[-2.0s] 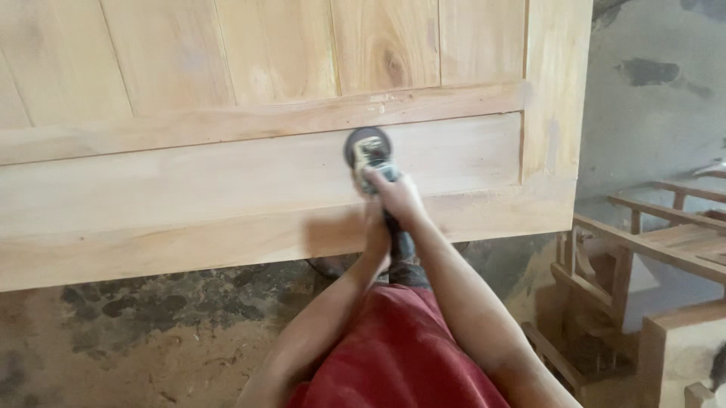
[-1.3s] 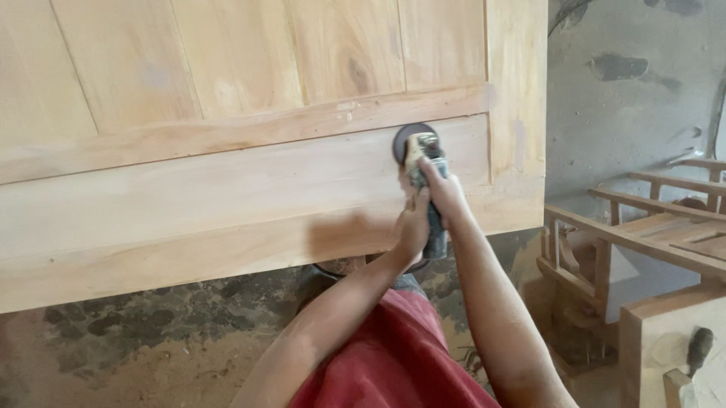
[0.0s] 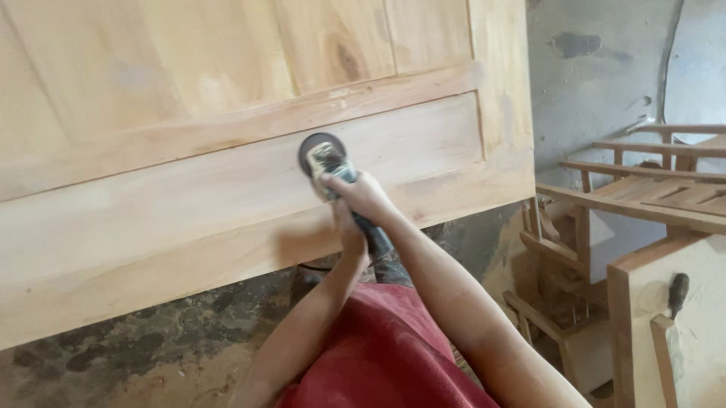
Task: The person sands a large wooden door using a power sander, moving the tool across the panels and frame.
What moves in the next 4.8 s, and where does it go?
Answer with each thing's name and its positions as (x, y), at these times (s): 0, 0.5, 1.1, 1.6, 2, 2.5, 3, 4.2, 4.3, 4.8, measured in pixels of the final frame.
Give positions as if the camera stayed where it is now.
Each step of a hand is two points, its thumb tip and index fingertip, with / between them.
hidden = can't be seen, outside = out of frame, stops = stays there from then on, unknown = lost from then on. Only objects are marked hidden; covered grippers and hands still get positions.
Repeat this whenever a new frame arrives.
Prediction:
handheld electric disc sander: (340, 181) (474, 159) (428, 164) (422, 179) (466, 167) (392, 170) (313, 194) (482, 108) (515, 100) (500, 90)
left hand: (344, 200)/(354, 195) (467, 175)/(456, 180) (418, 179)/(420, 181) (419, 196)/(428, 195) (462, 183)/(459, 189) (392, 186)/(404, 198) (317, 210)/(335, 213) (480, 120)/(475, 133) (515, 111)/(512, 136) (505, 102)/(494, 134)
right hand: (325, 178)/(334, 184) (479, 143)/(464, 161) (429, 152)/(418, 163) (419, 171)/(412, 180) (470, 154)/(456, 167) (385, 159)/(378, 170) (294, 187)/(297, 196) (484, 87)/(470, 107) (523, 77)/(502, 99) (509, 65)/(487, 87)

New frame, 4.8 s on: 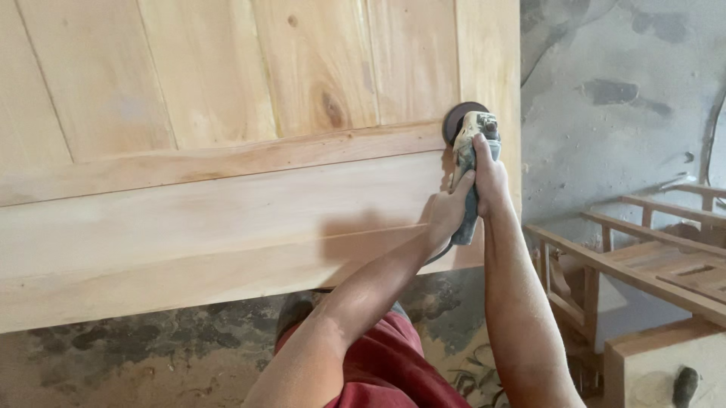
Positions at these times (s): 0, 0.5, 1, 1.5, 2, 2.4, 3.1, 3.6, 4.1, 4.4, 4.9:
handheld electric disc sander: (473, 158) (395, 162) (389, 168) (482, 159) (408, 163) (340, 171) (335, 175) (461, 159) (388, 166) (327, 173) (341, 175)
left hand: (473, 172)/(467, 198) (388, 183)/(384, 183) (390, 186)/(391, 172) (484, 177)/(472, 200) (410, 186)/(413, 199) (343, 191)/(349, 186) (336, 192)/(345, 182) (461, 181)/(463, 191) (387, 182)/(393, 192) (327, 187)/(324, 174) (342, 192)/(354, 184)
right hand: (481, 135)/(462, 151) (391, 143)/(384, 158) (378, 155)/(380, 167) (489, 138)/(472, 152) (403, 146)/(395, 159) (323, 158)/(328, 171) (316, 163)/(326, 177) (461, 142)/(451, 160) (379, 147)/(375, 161) (307, 157)/(316, 164) (321, 165)/(328, 179)

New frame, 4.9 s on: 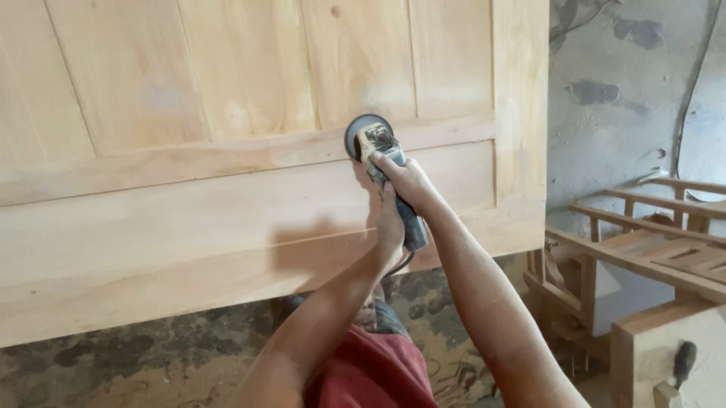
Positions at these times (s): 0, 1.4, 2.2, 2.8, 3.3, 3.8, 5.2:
handheld electric disc sander: (387, 167) (343, 176) (96, 200) (333, 174) (318, 172) (211, 177) (34, 210)
left hand: (386, 183)/(392, 177) (345, 193)/(356, 193) (106, 221)/(149, 205) (327, 196)/(335, 186) (317, 189)/(329, 182) (212, 193)/(241, 189) (52, 232)/(105, 223)
right hand: (375, 155)/(375, 170) (334, 160)/(331, 168) (28, 204)/(86, 210) (330, 155)/(330, 166) (310, 153)/(311, 163) (183, 159)/(197, 169) outside/(9, 225)

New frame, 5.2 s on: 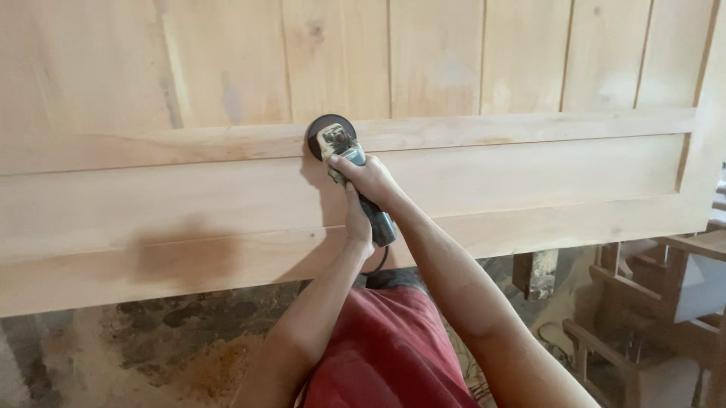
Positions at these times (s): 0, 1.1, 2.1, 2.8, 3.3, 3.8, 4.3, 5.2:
handheld electric disc sander: (349, 165) (555, 166) (342, 164) (255, 168) (383, 160) (330, 151) (212, 163) (180, 183)
left hand: (347, 187)/(373, 184) (556, 182)/(536, 197) (343, 183)/(356, 187) (259, 190)/(292, 181) (384, 176)/(396, 182) (331, 172)/(349, 182) (218, 185)/(248, 188) (187, 203)/(222, 193)
right hand: (334, 160)/(340, 176) (573, 151)/(546, 156) (329, 151)/(328, 160) (223, 166)/(248, 178) (378, 143)/(373, 157) (319, 136)/(316, 148) (181, 149)/(192, 162) (130, 177)/(160, 195)

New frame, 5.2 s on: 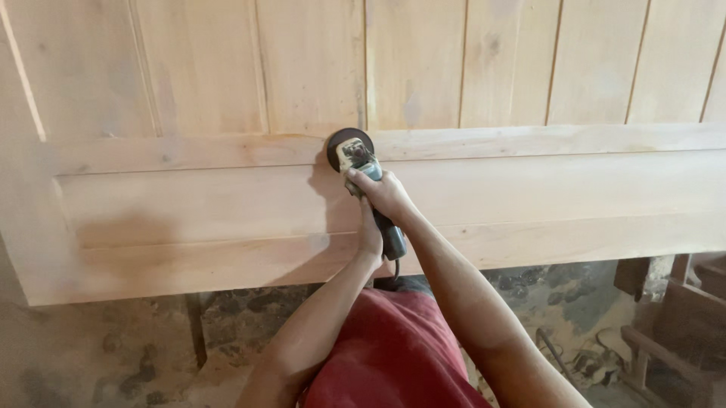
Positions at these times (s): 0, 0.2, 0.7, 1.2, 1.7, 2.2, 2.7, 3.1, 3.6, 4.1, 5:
handheld electric disc sander: (365, 179) (406, 173) (507, 173) (397, 168) (251, 174) (191, 181) (355, 171) (384, 166) (240, 164) (123, 177) (351, 174)
left hand: (362, 197)/(381, 189) (403, 191)/(419, 188) (504, 189)/(497, 191) (398, 192)/(401, 197) (253, 191)/(284, 199) (198, 200)/(235, 193) (351, 186)/(368, 194) (385, 182)/(388, 191) (246, 182)/(272, 184) (134, 199)/(175, 190) (349, 193)/(360, 199)
right hand: (351, 173)/(358, 190) (399, 163)/(396, 178) (519, 157)/(500, 162) (395, 154)/(389, 158) (223, 163)/(232, 175) (147, 179)/(180, 193) (346, 155)/(342, 168) (381, 146)/(370, 155) (209, 148)/(217, 162) (74, 178)/(109, 189) (341, 158)/(337, 171)

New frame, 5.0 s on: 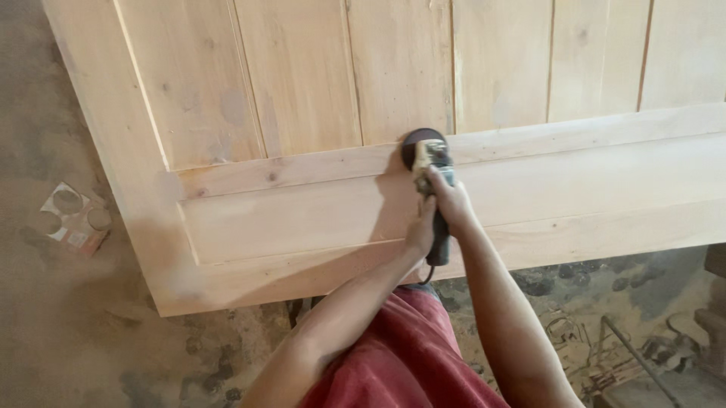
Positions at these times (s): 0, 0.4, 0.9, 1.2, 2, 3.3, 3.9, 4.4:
handheld electric disc sander: (433, 182) (409, 178) (251, 194) (200, 205) (201, 206) (197, 211) (218, 206) (270, 189)
left hand: (431, 201)/(436, 205) (410, 195)/(415, 200) (259, 209)/(291, 212) (205, 220)/(241, 219) (213, 218)/(246, 205) (203, 228)/(239, 217) (225, 219)/(261, 212) (277, 204)/(305, 207)
right hand: (432, 170)/(424, 182) (403, 162)/(395, 169) (220, 189)/(231, 200) (164, 204)/(186, 214) (160, 210)/(180, 214) (162, 208)/(183, 211) (181, 205)/(192, 214) (236, 182)/(243, 191)

